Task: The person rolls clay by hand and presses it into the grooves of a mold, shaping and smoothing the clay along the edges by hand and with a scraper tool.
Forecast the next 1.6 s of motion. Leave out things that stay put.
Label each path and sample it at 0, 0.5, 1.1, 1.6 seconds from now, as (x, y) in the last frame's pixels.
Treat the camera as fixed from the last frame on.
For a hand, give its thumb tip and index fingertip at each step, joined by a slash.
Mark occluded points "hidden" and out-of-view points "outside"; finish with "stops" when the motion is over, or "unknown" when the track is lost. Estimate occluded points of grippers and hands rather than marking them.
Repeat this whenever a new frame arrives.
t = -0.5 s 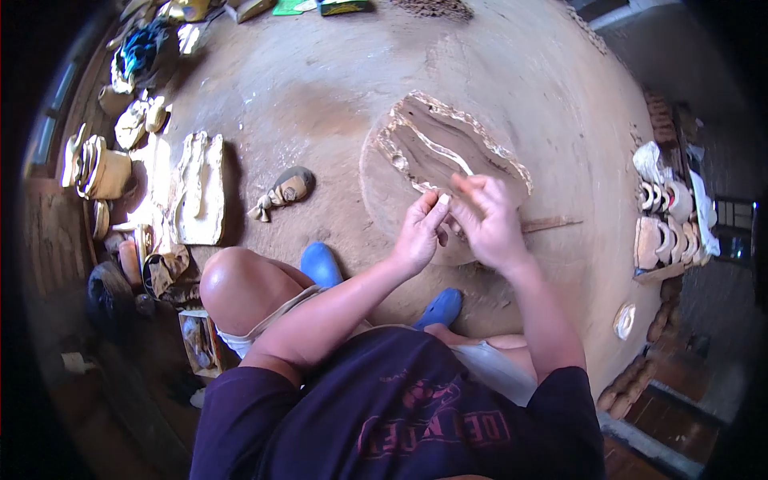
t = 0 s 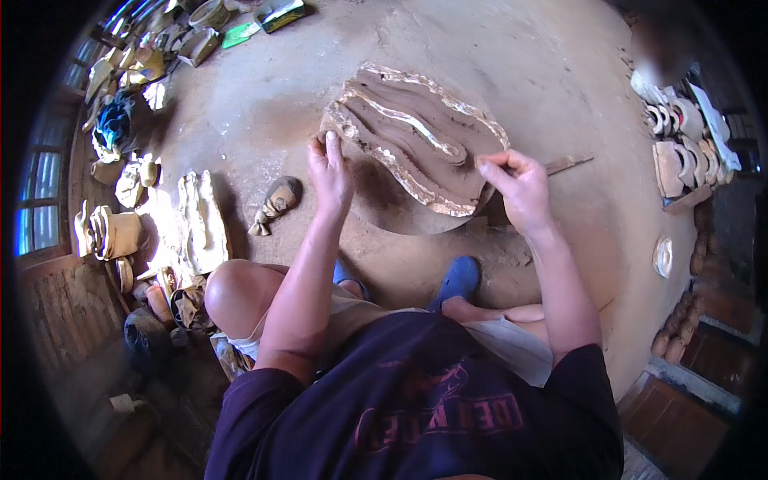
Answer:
small lump of brown clay: (320, 140) (316, 119) (312, 157) (343, 207)
left hand: (331, 134)/(336, 137) (335, 117)/(321, 111) (330, 148)/(318, 153) (376, 216)/(344, 192)
right hand: (479, 168)/(477, 164) (394, 174)/(393, 162) (526, 141)/(530, 133) (484, 234)/(481, 221)

